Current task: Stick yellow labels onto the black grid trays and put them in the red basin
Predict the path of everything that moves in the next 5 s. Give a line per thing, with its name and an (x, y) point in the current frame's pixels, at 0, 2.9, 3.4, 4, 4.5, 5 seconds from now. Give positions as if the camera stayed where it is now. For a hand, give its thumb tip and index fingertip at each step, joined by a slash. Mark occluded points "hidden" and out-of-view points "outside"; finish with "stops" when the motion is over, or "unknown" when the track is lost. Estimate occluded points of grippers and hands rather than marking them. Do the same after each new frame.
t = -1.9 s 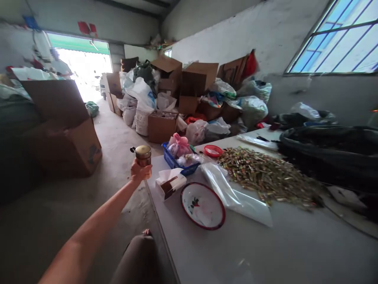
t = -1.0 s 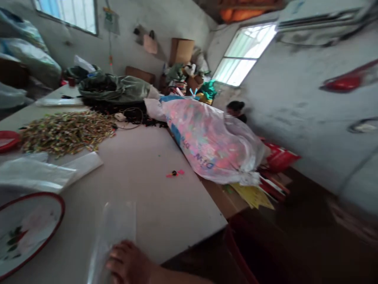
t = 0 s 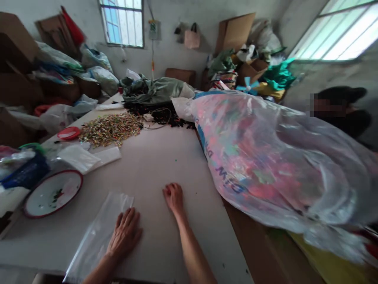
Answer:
large translucent bag of colorful parts: (278, 158) (249, 149) (249, 149) (217, 153) (219, 164) (221, 181)
flat clear plastic sleeve: (100, 235) (120, 197) stops
right hand: (166, 188)/(166, 186) (287, 218)/(311, 208) (331, 229)/(337, 225) (174, 182)/(174, 176) (179, 213)/(176, 202) (198, 262)/(197, 257)

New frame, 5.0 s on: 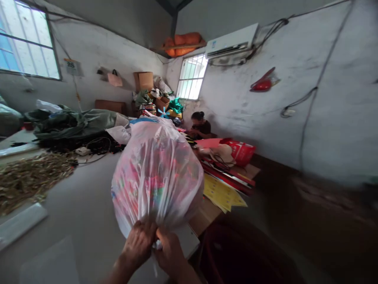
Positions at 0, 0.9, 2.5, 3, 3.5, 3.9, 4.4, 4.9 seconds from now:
large translucent bag of colorful parts: (158, 180) (157, 186) hidden (118, 177) (109, 157) (104, 158) (101, 161) (100, 163)
left hand: (147, 234)/(154, 229) (153, 241)/(161, 238) unknown
right hand: (155, 246)/(154, 242) (165, 263)/(164, 252) unknown

